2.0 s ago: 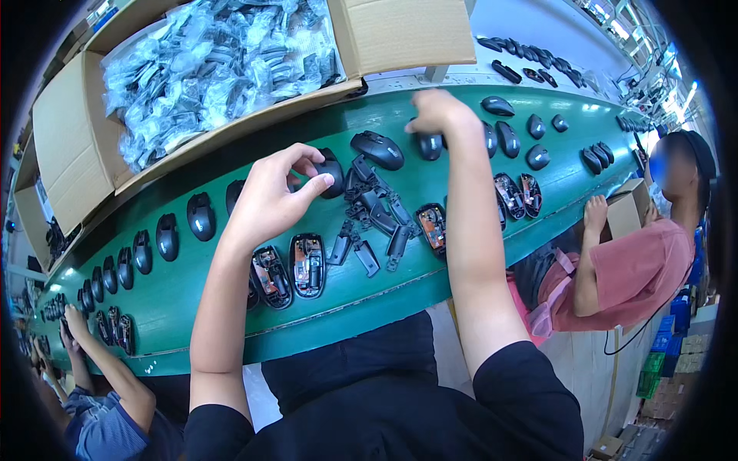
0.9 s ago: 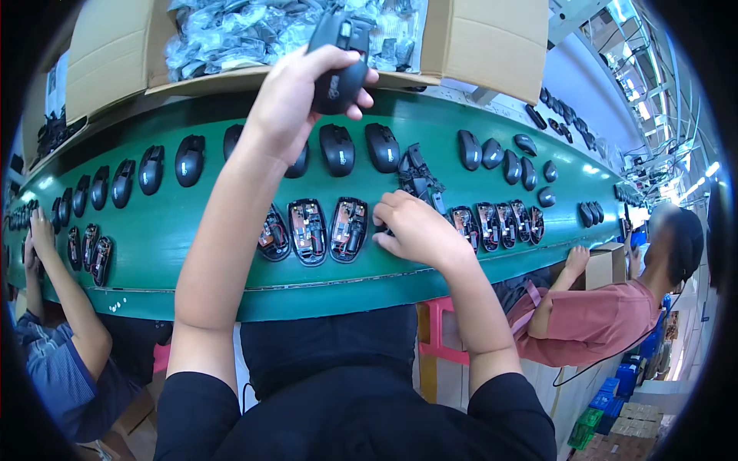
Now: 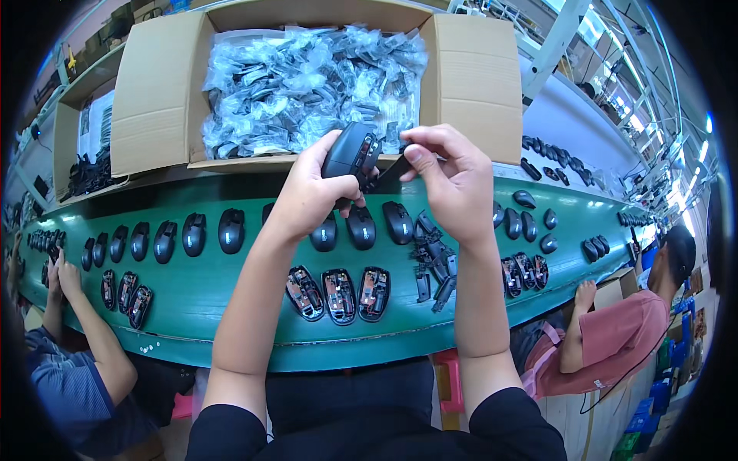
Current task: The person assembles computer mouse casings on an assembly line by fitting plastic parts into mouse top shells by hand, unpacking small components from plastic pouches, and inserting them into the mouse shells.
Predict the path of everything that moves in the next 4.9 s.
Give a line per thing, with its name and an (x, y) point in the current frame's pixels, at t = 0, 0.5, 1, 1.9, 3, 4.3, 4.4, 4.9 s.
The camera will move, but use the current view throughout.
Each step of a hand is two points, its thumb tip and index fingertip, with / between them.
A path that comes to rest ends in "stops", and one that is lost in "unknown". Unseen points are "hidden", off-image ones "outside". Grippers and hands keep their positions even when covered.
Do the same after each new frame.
black mouse top shell: (351, 158) (347, 158) (354, 184) (409, 233) (328, 362) (280, 277) stops
black mouse top shell: (398, 222) (398, 222) (398, 222) (398, 222) (398, 222) (398, 222) (409, 219) (409, 201)
small black plastic button plate: (394, 169) (372, 161) (372, 192) hidden hidden hidden hidden hidden
small black plastic button plate: hidden hidden hidden hidden hidden (437, 213) (443, 209) (448, 191)
left hand: (357, 185)/(364, 147) (355, 184)/(357, 150) (351, 214)/(361, 168) (381, 238)/(389, 228) (314, 366)/(308, 353) (407, 262)/(384, 243) (422, 232)/(400, 216) (423, 218)/(406, 201)
right hand: (408, 148)/(403, 138) (388, 147)/(388, 140) (385, 171)/(368, 166) (400, 230)/(420, 211) (326, 372)/(331, 353) (440, 223)/(443, 220) (445, 216)/(450, 204) (452, 191)/(454, 178)

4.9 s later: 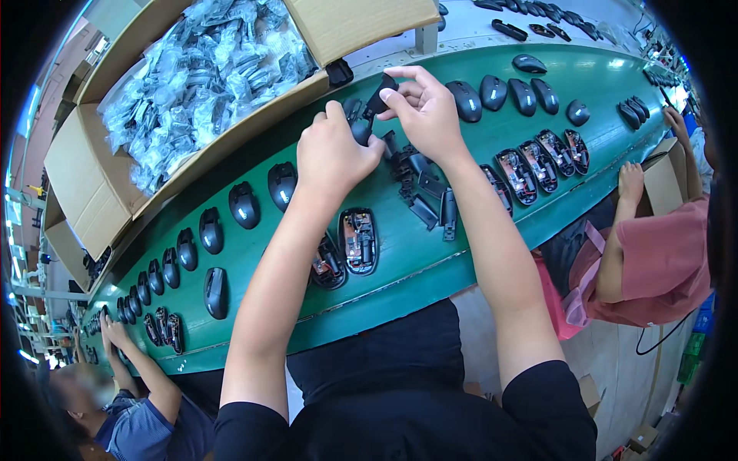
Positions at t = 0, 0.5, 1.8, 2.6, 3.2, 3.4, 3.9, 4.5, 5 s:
black mouse top shell: (356, 122) (324, 147) (306, 245) (278, 248) (247, 304) (244, 294) (248, 278) stops
black mouse top shell: (319, 168) (319, 168) (319, 168) (319, 168) (319, 168) (319, 168) (349, 148) (333, 138) (331, 128)
small black plastic button plate: (382, 95) (334, 137) hidden hidden hidden hidden hidden hidden hidden
small black plastic button plate: hidden hidden hidden (387, 142) (396, 130) (382, 118) (372, 99) (356, 139) (341, 127)
left hand: (370, 140)/(339, 130) (339, 166)/(308, 165) (295, 251)/(298, 235) (294, 280)/(270, 259) (254, 314)/(244, 308) (252, 299)/(232, 304) (369, 153)/(336, 146) (338, 163)/(323, 136) (335, 154)/(315, 132)
right hand: (385, 94)/(384, 76) (341, 132)/(344, 120) (335, 243)/(345, 228) (323, 254)/(297, 212) (400, 135)/(401, 119) (384, 122)/(383, 114) (383, 105)/(386, 101) (364, 142)/(360, 134) (359, 110)/(357, 113)

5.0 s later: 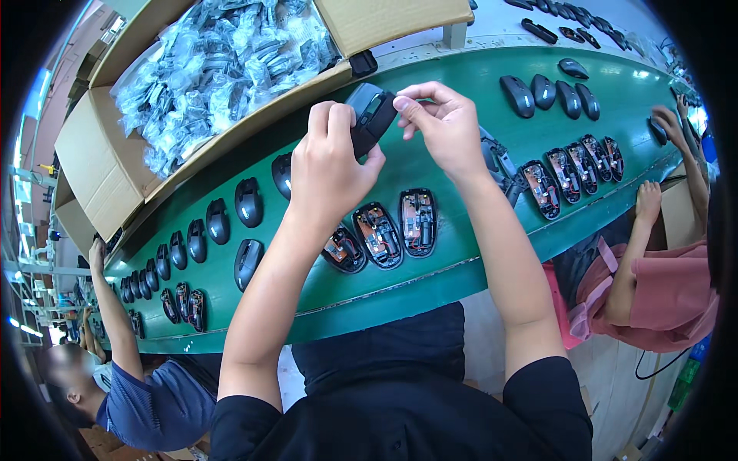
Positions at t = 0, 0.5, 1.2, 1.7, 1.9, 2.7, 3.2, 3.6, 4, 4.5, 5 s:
black mouse top shell: (367, 119) (344, 156) (341, 230) (348, 255) (347, 179) (425, 111) stops
black mouse top shell: (332, 162) (332, 162) (332, 162) (332, 162) (332, 162) (363, 139) (279, 263) (248, 360) (238, 356) (266, 351) (290, 399)
small black plastic button plate: hidden hidden hidden hidden hidden hidden (302, 279) (253, 380) (260, 369) (288, 362) hidden
left hand: (369, 145)/(349, 121) (347, 173)/(340, 140) (323, 243)/(318, 229) (319, 269)/(317, 254) (334, 210)/(308, 175) (379, 153)/(348, 134) (280, 290)/(262, 239) (258, 384)/(232, 338) (260, 366)/(210, 324) (279, 348)/(239, 323) (297, 395)/(289, 404)
right hand: (397, 99)/(395, 102) (382, 143)/(385, 137) (361, 227)/(367, 217) (351, 265)/(344, 244) (347, 206)/(351, 147) (491, 123)/(492, 117) (342, 254)/(321, 265) (280, 366)/(247, 387) (279, 366)/(257, 342) (303, 358)/(299, 343) (318, 393)/(303, 399)

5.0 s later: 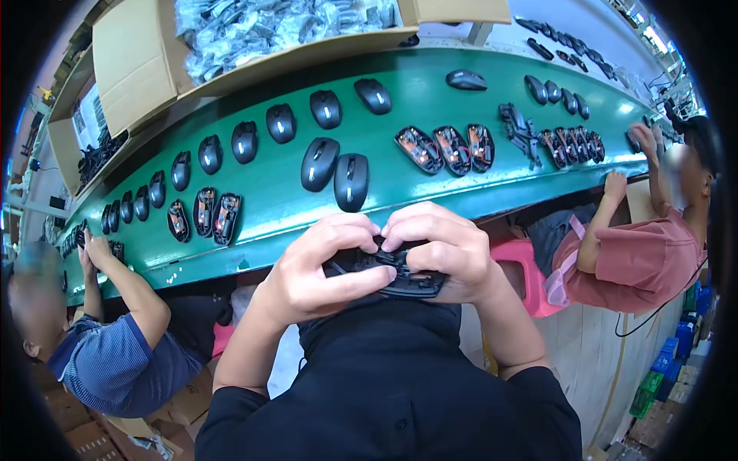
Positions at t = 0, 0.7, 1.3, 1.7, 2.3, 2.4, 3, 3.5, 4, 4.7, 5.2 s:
black mouse top shell: (384, 272) (406, 143) (438, 92) stops
black mouse top shell: (372, 96) (372, 96) (371, 97) (381, 92) (389, 102) (386, 111) (350, 156) (341, 209) (365, 188) (391, 95) (391, 95)
small black plastic button plate: hidden hidden (508, 118) (514, 103) (416, 110) (415, 114) (362, 159) hidden hidden hidden hidden
left hand: (376, 280)/(387, 275) (389, 176)/(390, 132) (388, 105)/(360, 89) (386, 104)/(358, 83) (387, 125)/(381, 87) (377, 131)/(379, 90) (353, 175)/(340, 125) (323, 201)/(333, 174) (342, 198)/(355, 155) (371, 104)/(334, 89) (335, 123)/(313, 94)
right hand: (401, 274)/(409, 260) (402, 162)/(414, 133) (514, 119)/(525, 116) (508, 101)/(511, 94) (424, 108)/(427, 97) (413, 115)/(416, 95) (374, 130)/(366, 124) (334, 217)/(342, 194) (348, 205)/(358, 157) (508, 142)/(514, 138) (506, 113)/(504, 113)

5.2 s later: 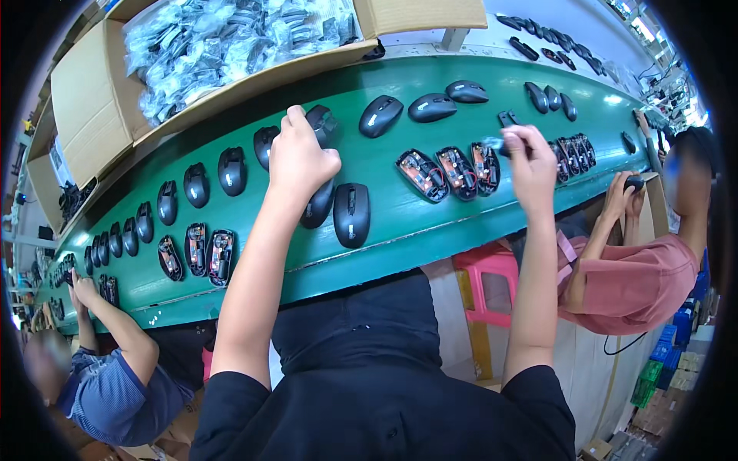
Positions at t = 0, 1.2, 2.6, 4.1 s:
black mouse top shell: (319, 126) (305, 223) (340, 115) (340, 115)
black mouse top shell: (266, 148) (266, 148) hidden (286, 225)
small black plastic button plate: (503, 145) (321, 232) hidden hidden
small black plastic button plate: hidden hidden (546, 173) (296, 233)
left hand: (323, 149)/(298, 117) (298, 245)/(281, 206) (322, 128)/(283, 122) (288, 250)/(268, 200)
right hand: (508, 134)/(505, 133) (325, 218)/(320, 204) (543, 178)/(549, 166) (299, 219)/(294, 187)

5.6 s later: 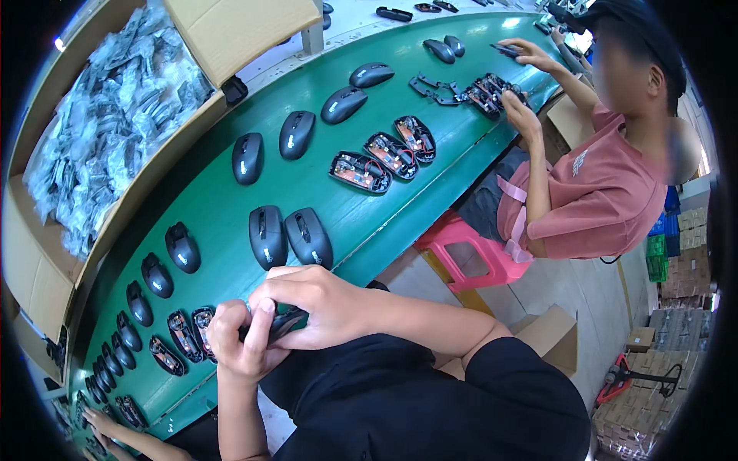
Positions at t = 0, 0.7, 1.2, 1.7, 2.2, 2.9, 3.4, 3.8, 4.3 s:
black mouse top shell: (277, 323) (289, 276) (221, 209) (228, 212) stops
black mouse top shell: (182, 247) (182, 247) (182, 247) (193, 220) (202, 256) (271, 376) (268, 398) (243, 376) (226, 335)
small black plastic button plate: hidden hidden (444, 104) (459, 111) (433, 115) (316, 354) (299, 386) (252, 390) (260, 332)
left hand: (285, 315)/(267, 296) (284, 300)/(278, 255) (237, 213)/(205, 222) (214, 220)/(180, 223) (214, 268)/(197, 230) (267, 398)/(292, 351) (250, 416)/(293, 381) (246, 398)/(270, 330) (247, 345)/(213, 303)
right hand: (275, 341)/(255, 307) (291, 317)/(263, 252) (438, 106)/(441, 93) (451, 110)/(454, 100) (430, 121)/(434, 109) (338, 390)/(348, 394) (331, 422)/(334, 430) (305, 419)/(285, 443) (263, 325)/(258, 301)

